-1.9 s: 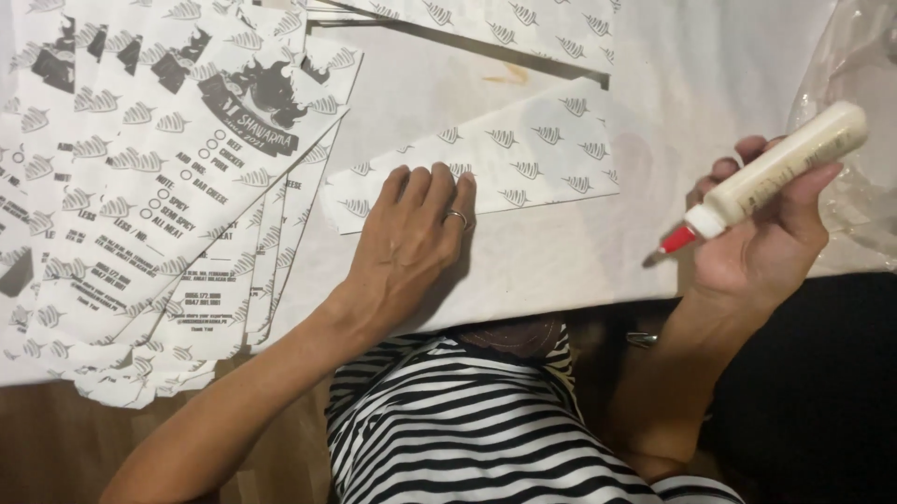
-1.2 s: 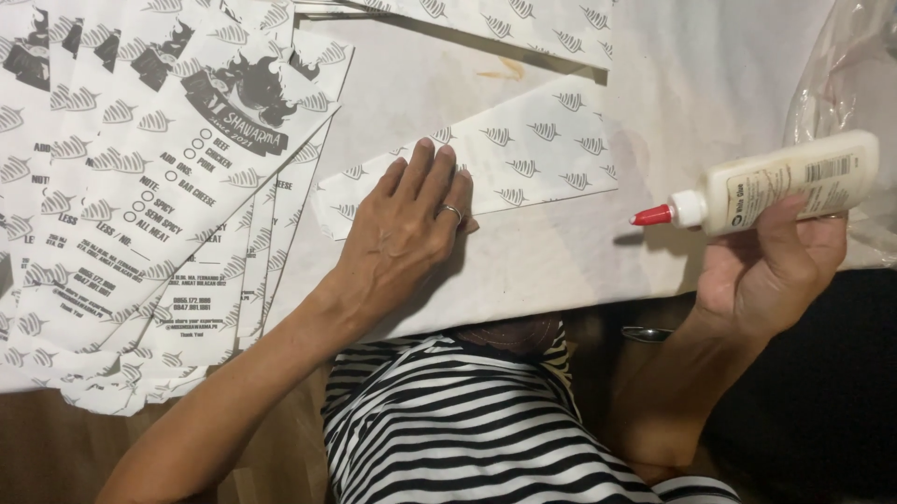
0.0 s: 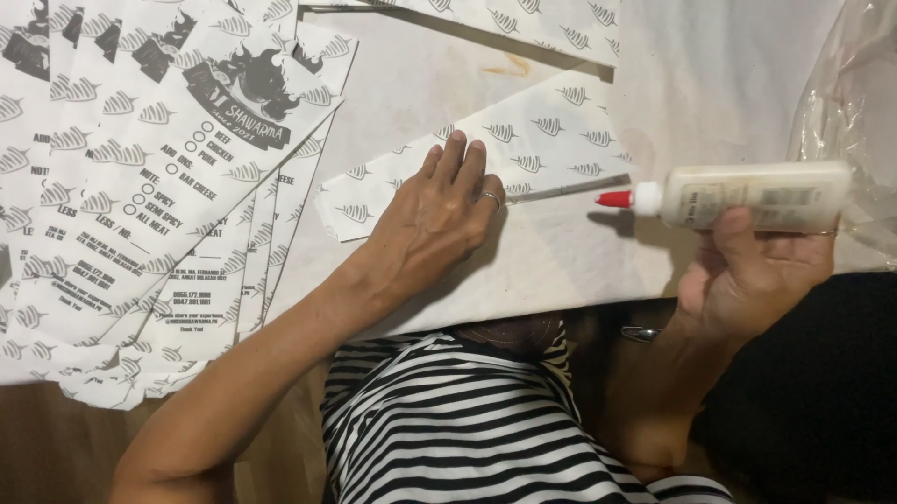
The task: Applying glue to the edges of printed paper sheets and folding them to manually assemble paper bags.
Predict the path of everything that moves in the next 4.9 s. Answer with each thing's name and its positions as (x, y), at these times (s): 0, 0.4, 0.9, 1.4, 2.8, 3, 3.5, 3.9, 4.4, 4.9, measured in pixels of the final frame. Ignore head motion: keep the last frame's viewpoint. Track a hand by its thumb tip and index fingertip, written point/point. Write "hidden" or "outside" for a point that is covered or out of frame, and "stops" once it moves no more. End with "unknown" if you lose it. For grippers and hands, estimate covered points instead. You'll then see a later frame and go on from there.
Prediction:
white glue bottle with red tip: (736, 197) (655, 179) (734, 169) (551, 187) (714, 169) stops
printed shawarma paper bag: (491, 154) (492, 158) (492, 159) (483, 159) (470, 160) (471, 155) stops
left hand: (469, 192)/(481, 177) (457, 146)/(461, 151) (478, 122)/(452, 134) (479, 110)/(442, 127) (462, 202)/(459, 149) (463, 199)/(457, 145) (463, 196)/(455, 142) (465, 196)/(456, 140) (461, 191)/(451, 135) (483, 184)/(453, 133)
right hand: (729, 203)/(790, 176) (648, 186)/(695, 180) (726, 163)/(779, 176) (544, 201)/(592, 181) (545, 191)/(539, 164) (542, 188)/(531, 156) (544, 187)/(531, 151) (544, 187)/(532, 147) (547, 187)/(534, 145) (536, 176)/(533, 145)

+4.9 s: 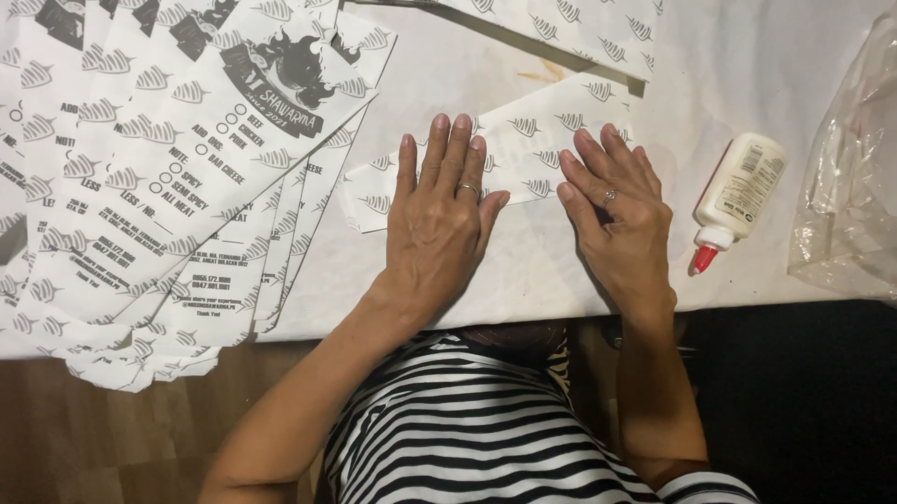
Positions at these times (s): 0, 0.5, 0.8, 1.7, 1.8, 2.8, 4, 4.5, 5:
printed shawarma paper bag: (500, 157) (498, 154) (497, 153) (499, 151) (501, 152) (495, 159) (497, 158) (491, 177) (279, 186)
left hand: (506, 191)/(481, 138) (548, 232)/(527, 161) (552, 237)/(526, 161) (557, 251)/(546, 173) (558, 251)/(546, 173) (532, 176)/(524, 145) (402, 204)/(374, 154) (534, 323)/(512, 195) (218, 198)/(178, 154)
right hand: (561, 188)/(561, 157) (559, 185)/(556, 156) (560, 185)/(555, 157) (604, 209)/(629, 156) (620, 203)/(651, 148) (553, 152)/(547, 109) (599, 113)/(626, 67) (701, 82)/(678, 73) (565, 64)/outside

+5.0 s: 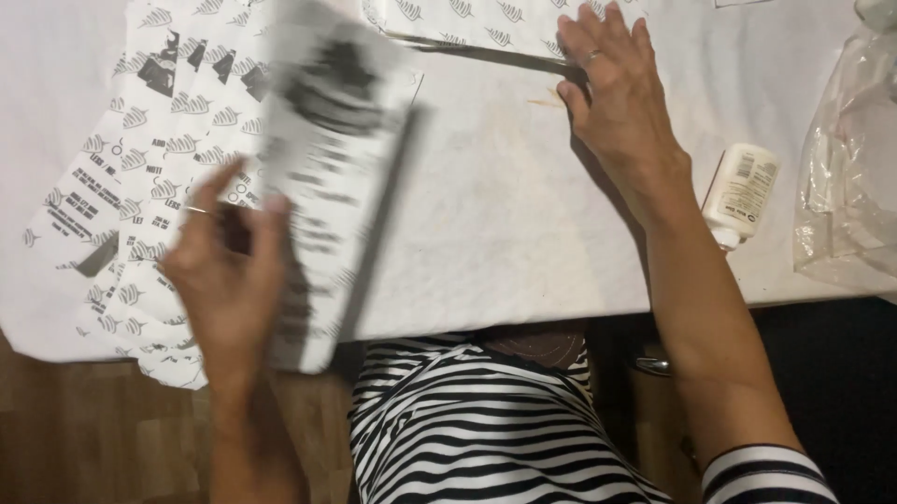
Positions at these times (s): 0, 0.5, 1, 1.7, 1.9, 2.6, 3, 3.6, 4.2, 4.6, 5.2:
white glue bottle with red tip: (739, 193) (739, 193) (767, 184) (692, 161) (772, 163) (692, 156) (553, 184) (749, 173) (752, 189) stops
printed shawarma paper bag: (329, 189) (239, 184) stops
printed shawarma paper bag: (498, 25) (545, 141) (554, 149) (543, 153) (542, 148) (542, 148) (537, 142) (544, 153) (540, 159) (525, 194) (520, 186)
left hand: (281, 199)/(249, 163) (446, 199)/(443, 161) (490, 187)/(498, 169) (470, 165)/(470, 166) (474, 162)/(470, 164) (479, 140)/(473, 147) (479, 128)/(469, 143) (506, 189)/(487, 183) (520, 201)/(513, 153) (502, 223)/(504, 176) (500, 220)/(501, 169)
right hand: (570, 83)/(568, 25) (647, 181)/(653, 146) (771, 184)/(779, 181) (684, 164)/(733, 154) (759, 163)/(812, 163) (678, 157)/(737, 156) (546, 193)/(596, 175) (769, 159)/(816, 149) (626, 196)/(621, 171) (589, 215)/(582, 180) (534, 207)/(533, 161)

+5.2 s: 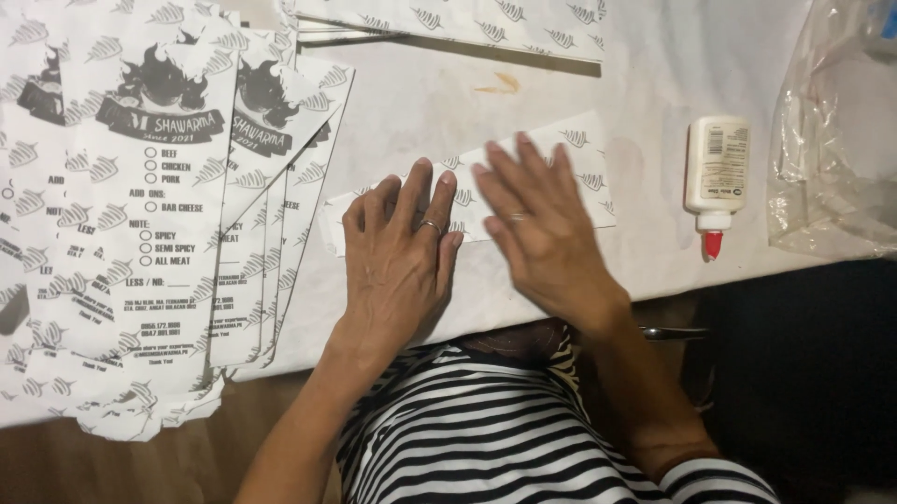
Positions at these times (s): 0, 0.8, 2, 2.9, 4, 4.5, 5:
white glue bottle with red tip: (716, 178) (716, 178) (716, 178) (783, 165) (754, 185) (602, 197) (438, 221)
printed shawarma paper bag: (474, 189) (472, 199) (423, 263) (205, 220) stops
printed shawarma paper bag: hidden hidden (479, 42) (499, 165) (514, 175) (496, 166) (486, 161)
left hand: (455, 229)/(449, 176) (488, 301)/(449, 214) (350, 302)/(335, 255) (455, 212)/(448, 170) (422, 197)/(411, 196) (408, 162)/(403, 185) (404, 156)/(399, 174)
right hand: (490, 212)/(482, 165) (529, 213)/(565, 122) (559, 151)/(540, 105) (772, 183)/(789, 160) (741, 176)/(797, 187) (594, 204)/(650, 197) (442, 231)/(486, 197)

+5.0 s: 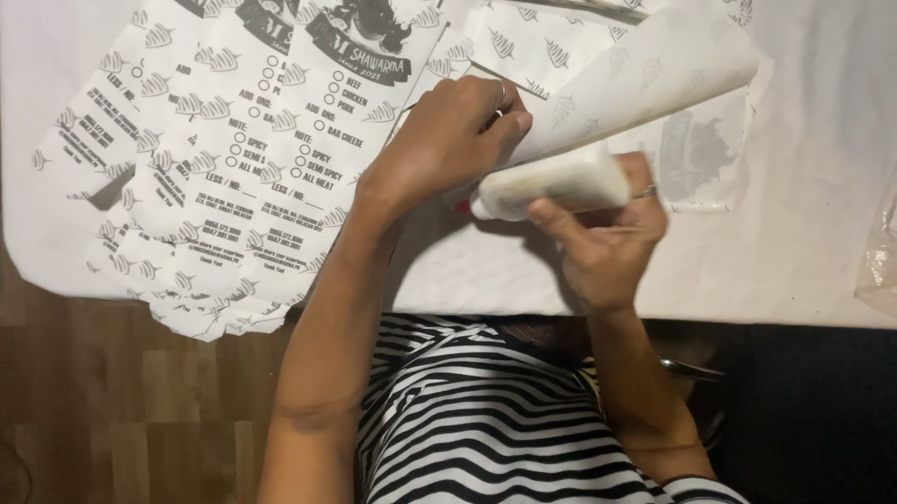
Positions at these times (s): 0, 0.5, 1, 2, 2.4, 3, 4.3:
white glue bottle with red tip: (549, 186) (834, 201) (843, 202) stops
printed shawarma paper bag: (603, 140) (611, 162) (595, 163) (576, 168) (593, 168) (581, 196) (311, 110)
left hand: (521, 118)/(506, 136) (545, 197)/(552, 191) (535, 188)/(542, 208) (518, 236)/(538, 209) (586, 243)/(581, 148) (558, 336)/(586, 221) (549, 156)/(562, 104)
right hand: (547, 199)/(599, 174) (860, 199)/outside (685, 201)/(687, 199) (606, 190)/(641, 102) (601, 201)/(650, 109) (742, 103)/(756, 55) (812, 202)/(873, 185)

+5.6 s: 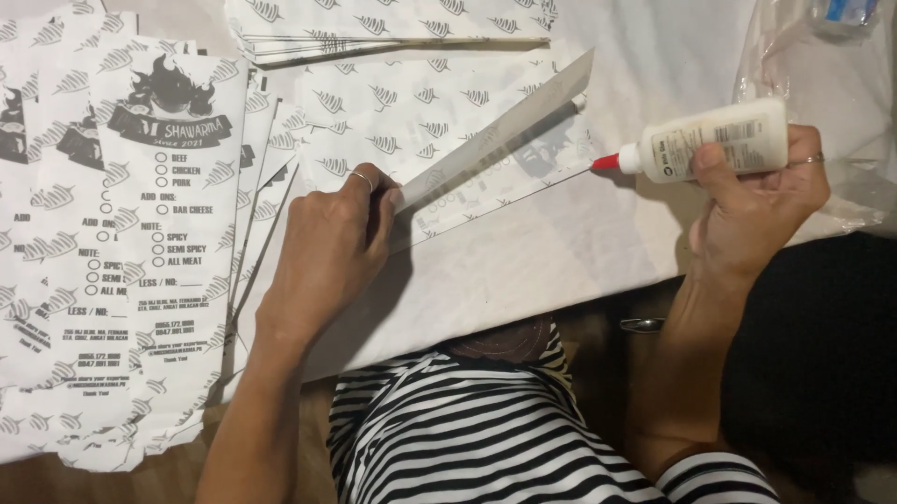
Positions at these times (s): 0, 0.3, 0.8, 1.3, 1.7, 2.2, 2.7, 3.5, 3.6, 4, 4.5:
white glue bottle with red tip: (704, 144) (658, 149) (455, 216) (652, 152) (657, 164) (667, 167) stops
printed shawarma paper bag: (476, 168) (470, 166) (454, 159) (470, 176) (461, 178) (460, 179) (459, 180) (460, 189) (460, 187) (440, 238) (461, 250)
leaf-patterned folded paper sheet: (413, 98) (413, 98) (413, 98) (413, 98) (413, 98) (413, 98) (413, 98) (413, 98) (413, 98) (413, 98) (473, 98)
left hand: (391, 193)/(382, 201) (385, 188)/(380, 203) (372, 177)/(376, 193) (425, 218)/(403, 213) (427, 229)/(428, 197) (463, 265)/(446, 208) (458, 265)/(446, 210) (417, 301)/(403, 238) (395, 314)/(371, 254) (465, 295)/(407, 214) (478, 349)/(436, 257)
right hand: (698, 134)/(748, 140) (652, 144)/(702, 142) (471, 219)/(506, 198) (675, 134)/(697, 125) (674, 153)/(701, 125) (547, 216)/(561, 158) (558, 186)/(555, 176) (549, 236)/(581, 162) (569, 216)/(604, 161) (434, 275)/(429, 187) (545, 167)/(559, 107)

